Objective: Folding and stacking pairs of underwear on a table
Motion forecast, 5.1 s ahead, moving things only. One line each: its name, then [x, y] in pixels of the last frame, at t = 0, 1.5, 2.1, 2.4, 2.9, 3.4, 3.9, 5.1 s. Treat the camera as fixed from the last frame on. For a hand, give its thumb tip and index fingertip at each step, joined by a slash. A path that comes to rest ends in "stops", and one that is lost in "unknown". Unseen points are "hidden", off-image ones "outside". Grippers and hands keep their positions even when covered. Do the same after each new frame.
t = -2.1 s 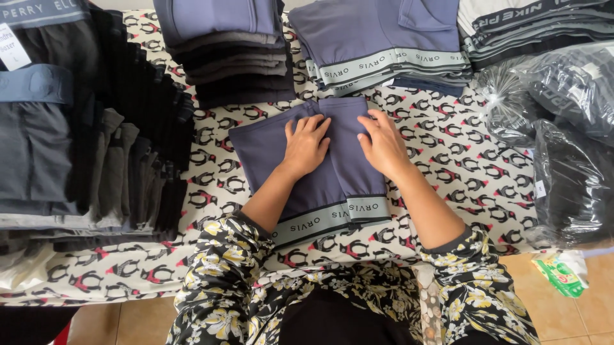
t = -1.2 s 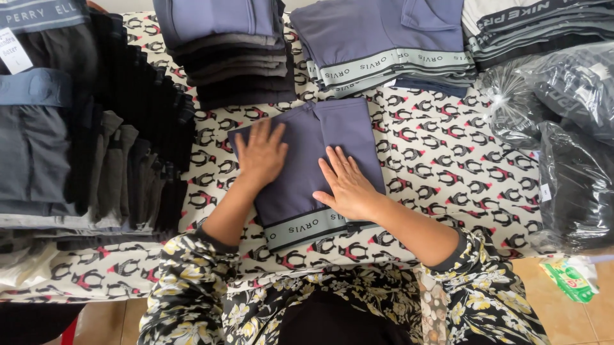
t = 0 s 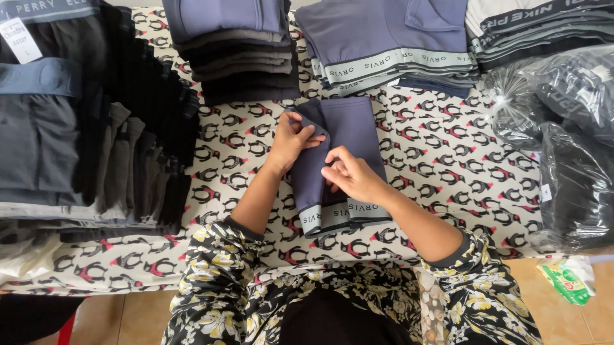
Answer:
left hand: [311, 126]/[301, 117] [338, 151]/[340, 133] [360, 214]/[354, 181] [359, 234]/[359, 189] [356, 232]/[360, 191] [357, 233]/[361, 192] [356, 231]/[365, 195] [350, 231]/[358, 199]
right hand: [326, 172]/[329, 162] [347, 201]/[351, 195] [347, 161]/[345, 155] [341, 156]/[337, 145] [332, 114]/[339, 111] [338, 118]/[344, 104] [304, 158]/[295, 134] [382, 224]/[380, 208]

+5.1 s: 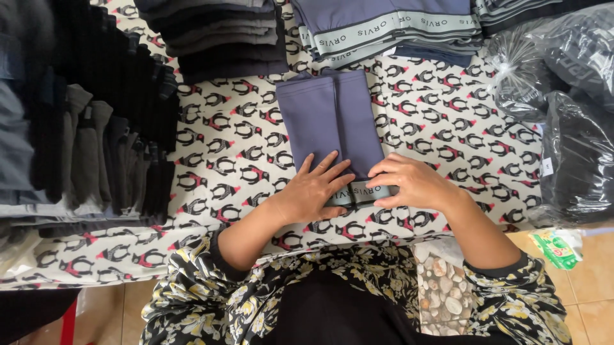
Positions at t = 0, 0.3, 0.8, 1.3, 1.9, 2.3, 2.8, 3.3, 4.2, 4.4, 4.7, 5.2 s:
left hand: [343, 212]/[352, 178] [349, 213]/[355, 182] [353, 209]/[360, 192] [354, 211]/[367, 184] [354, 215]/[367, 185] [353, 213]/[367, 185] [353, 214]/[364, 186] [354, 211]/[362, 187] [353, 213]/[367, 184] [354, 213]/[366, 182] [349, 208]/[350, 192] [324, 211]/[335, 204]
right hand: [376, 203]/[374, 187] [373, 207]/[369, 189] [377, 204]/[372, 193] [374, 194]/[375, 183] [317, 146]/[301, 127] [295, 129]/[289, 102] [276, 94]/[278, 88] [272, 85]/[278, 84] [353, 130]/[351, 105] [352, 161]/[342, 134] [357, 174]/[352, 152] [353, 212]/[361, 196]

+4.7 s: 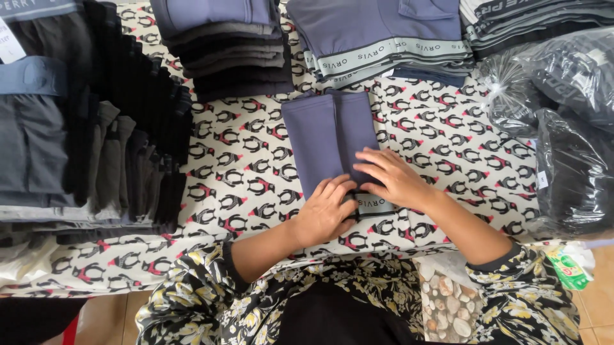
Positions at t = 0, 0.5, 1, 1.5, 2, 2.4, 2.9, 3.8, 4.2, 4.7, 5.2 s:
purple Orvis boxer briefs: [336, 155] [334, 155] [335, 155] [327, 174] [324, 164] [323, 156] [320, 148] stops
left hand: [352, 220]/[353, 204] [328, 223]/[338, 216] [334, 218]/[339, 211] [314, 192]/[329, 191] [308, 159]/[305, 147] [299, 154]/[297, 127] [289, 135]/[273, 115] [283, 141]/[271, 161] [279, 148]/[272, 147] [280, 132]/[269, 131] [279, 135]/[271, 125]
right hand: [360, 188]/[355, 167] [356, 224]/[363, 209] [356, 220]/[370, 210] [358, 197]/[350, 196] [344, 157]/[336, 145] [351, 142]/[343, 110] [350, 125]/[356, 100] [344, 134]/[342, 117] [325, 155]/[322, 131] [348, 119]/[346, 106] [353, 121]/[358, 109]

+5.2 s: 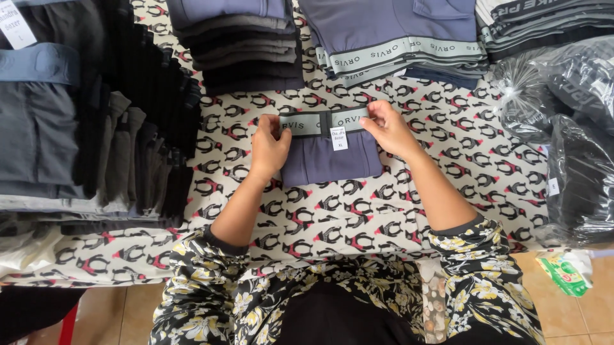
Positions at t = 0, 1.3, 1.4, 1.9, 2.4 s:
left hand: [287, 132]/[279, 121] [330, 167]/[315, 133] stops
right hand: [363, 121]/[368, 108] [337, 149]/[341, 121] [336, 149]/[342, 121] [343, 139]/[342, 118] [349, 153]/[345, 141]

